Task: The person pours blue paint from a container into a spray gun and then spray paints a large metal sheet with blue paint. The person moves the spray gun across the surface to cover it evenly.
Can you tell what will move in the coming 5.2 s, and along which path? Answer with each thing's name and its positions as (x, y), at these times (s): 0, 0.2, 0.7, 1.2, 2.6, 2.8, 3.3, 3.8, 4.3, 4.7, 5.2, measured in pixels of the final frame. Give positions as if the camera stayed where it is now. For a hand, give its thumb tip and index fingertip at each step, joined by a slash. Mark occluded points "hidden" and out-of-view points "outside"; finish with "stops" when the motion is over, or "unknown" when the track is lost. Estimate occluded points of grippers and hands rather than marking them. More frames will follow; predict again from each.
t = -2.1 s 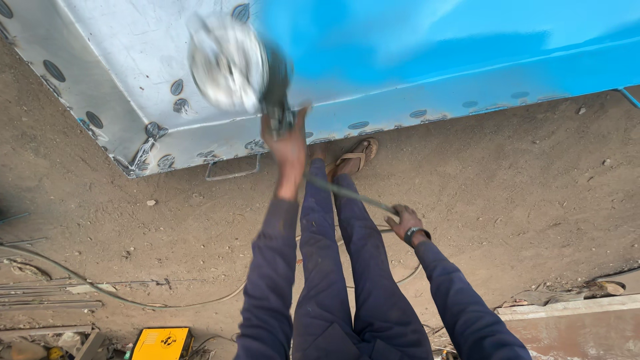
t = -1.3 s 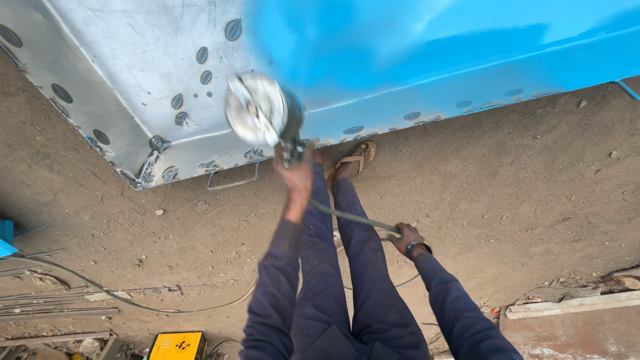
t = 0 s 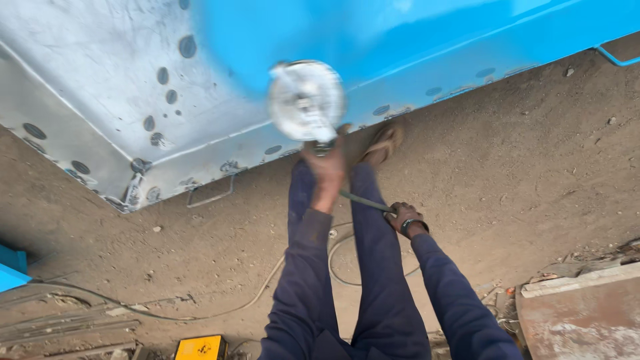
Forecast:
metal paint spray gun with cup: (310, 108) (423, 117) (303, 181) (402, 176) (400, 176) (349, 177) (241, 323) outside outside outside outside
long grey-green air hose: (372, 204) (403, 204) (386, 212) (429, 230) (421, 199) (406, 202) (374, 251) (348, 291) (245, 305) (211, 313) (139, 341)
left hand: (341, 137)/(326, 130) (411, 144)/(398, 127) (351, 173)/(340, 174) (407, 195)/(398, 183) (396, 195)/(384, 186) (369, 193)/(357, 187) (294, 304)/(282, 301) (275, 359)/(261, 352) outside outside outside
right hand: (385, 215)/(391, 207) (402, 211)/(407, 204) (409, 214)/(406, 201) (415, 216)/(416, 203) (422, 217)/(425, 197) (409, 220)/(410, 201) (409, 257)/(416, 231) (394, 279)/(406, 248) (281, 309)/(311, 283) (237, 321)/(262, 300) (173, 344)/(183, 321)

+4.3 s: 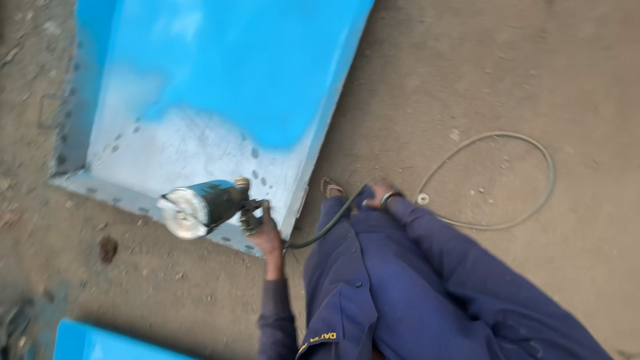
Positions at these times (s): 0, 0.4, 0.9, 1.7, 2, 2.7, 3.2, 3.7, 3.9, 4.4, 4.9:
metal paint spray gun with cup: (215, 205) (216, 252) outside outside (75, 296) (147, 220) (145, 221) (168, 182) (213, 167) (262, 123) (253, 138)
long grey-green air hose: (340, 214) (338, 250) (321, 314) (236, 333) (209, 350) (212, 325) (229, 322) (263, 294) (286, 284) (319, 255) (309, 259)
left hand: (268, 200)/(260, 199) (273, 258)/(263, 253) (214, 349)/(202, 344) (71, 327)/(61, 323) (114, 336)/(112, 324) (156, 266)/(157, 256) (164, 260)/(164, 249) (190, 210)/(189, 203) (230, 191)/(229, 185) (279, 146)/(274, 144) (267, 162)/(262, 158)
right hand: (361, 201)/(365, 175) (359, 247)/(359, 218) (341, 302)/(338, 284) (261, 352)/(272, 350) outside (227, 342)/(236, 341) (241, 335)/(250, 335) (283, 316)/(290, 318) (302, 301)/(307, 305) (328, 276)/(333, 282) (322, 274)/(328, 279)

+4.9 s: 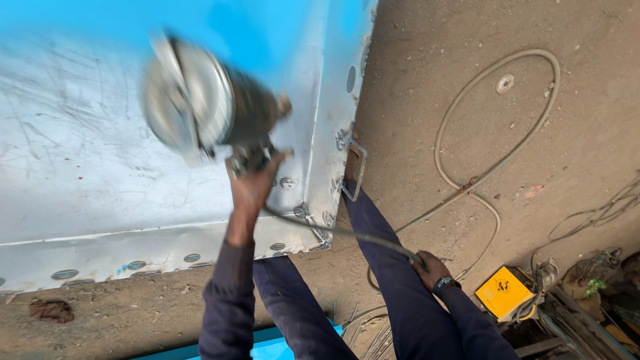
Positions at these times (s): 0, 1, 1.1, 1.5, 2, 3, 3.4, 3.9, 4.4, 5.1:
metal paint spray gun with cup: (228, 108) outside outside (228, 9) outside outside outside outside outside outside
long grey-green air hose: (375, 240) (395, 178) (399, 167) (397, 212) (408, 175) (410, 199) (412, 137) (409, 176) (408, 164) (412, 153)
left hand: (288, 154)/(272, 148) outside outside (315, 85)/(292, 69) outside (330, 50)/(308, 37) outside (301, 20)/(277, 18) outside outside
right hand: (409, 259)/(416, 260) (423, 225)/(427, 232) (426, 219)/(428, 226) (428, 240)/(436, 243) (444, 208)/(448, 212) (442, 224)/(452, 232) (440, 190)/(441, 196) (447, 206)/(455, 210) (442, 203)/(443, 200) (451, 195)/(455, 198)

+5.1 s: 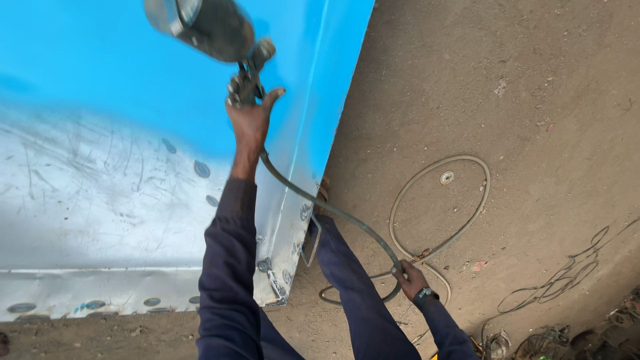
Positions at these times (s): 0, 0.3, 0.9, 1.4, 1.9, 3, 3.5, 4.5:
metal paint spray gun with cup: (224, 35) (230, 22) (232, 129) (216, 184) (250, 52) (210, 244) (239, 213) (221, 234)
long grey-green air hose: (364, 227) (362, 225) (356, 270) (359, 286) (371, 221) (324, 331) (334, 308) (300, 356)
left hand: (283, 90)/(263, 85) (286, 70)/(268, 69) (269, 180)/(254, 172) (261, 219)/(248, 214) (293, 54)/(273, 56) (245, 285)/(232, 272) (267, 229)/(253, 221) (248, 274)/(238, 264)
right hand: (391, 269)/(396, 271) (383, 275)/(385, 275) (383, 291)/(392, 291) (387, 302)/(395, 300) (394, 275)/(399, 273) (354, 352)/(361, 350) (354, 348)/(364, 353) outside

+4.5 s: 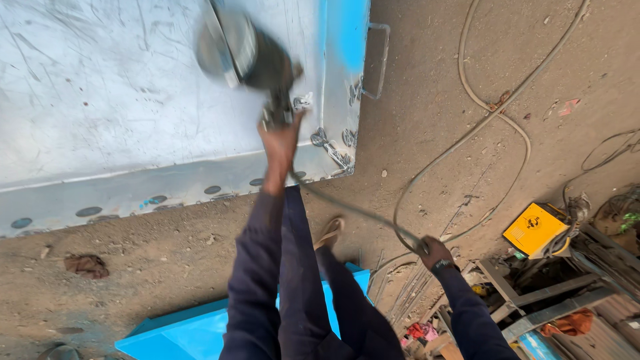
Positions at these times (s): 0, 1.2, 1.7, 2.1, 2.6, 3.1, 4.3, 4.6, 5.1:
metal paint spray gun with cup: (260, 62) (232, 48) (252, 129) (223, 40) (205, 65) outside (260, 160) (274, 184) (286, 156)
long grey-green air hose: (380, 220) (368, 213) (364, 255) (357, 220) (349, 227) (339, 201) (349, 246) (355, 281) (362, 257)
left hand: (306, 111)/(291, 106) (277, 80)/(260, 75) (290, 162)/(273, 160) (280, 95)/(263, 94) (267, 114)/(247, 115) (248, 55)/(222, 54) (288, 168)/(270, 163) (301, 219)/(291, 216) (313, 181)/(299, 173)
right hand: (412, 243)/(419, 241) (396, 245)/(401, 242) (388, 270)/(396, 266) (380, 246)/(387, 239) (373, 249)/(380, 240) (364, 232)/(369, 227) (373, 268)/(379, 262) (384, 292)/(390, 287) (386, 280)/(393, 277)

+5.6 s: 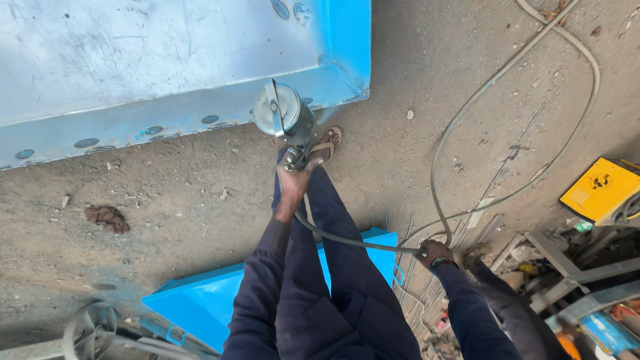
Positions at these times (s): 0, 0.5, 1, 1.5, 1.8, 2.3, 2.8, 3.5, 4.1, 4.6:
metal paint spray gun with cup: (290, 120) outside (270, 60) (255, 51) (292, 30) (273, 1) (270, 32) outside outside (286, 37)
long grey-green air hose: (382, 248) (372, 195) (368, 237) (373, 226) (369, 219) (370, 203) (372, 217) (368, 199) (367, 189) (364, 225)
left hand: (319, 157)/(306, 148) (301, 18)/(283, 11) (306, 109)/(292, 99) (306, 103)/(294, 88) (330, 87)/(316, 78) (324, 54)/(308, 48) (319, 87)/(305, 79) (322, 31)/(301, 16) outside (317, 85)/(298, 69)
right hand: (412, 253)/(420, 246) (396, 221)/(407, 220) (397, 249)/(408, 244) (401, 241)/(409, 237) (394, 236)/(403, 234) (395, 225)/(403, 223) (400, 231)/(407, 229) (392, 220)/(400, 218) (387, 215)/(397, 215) (389, 234)/(398, 231)

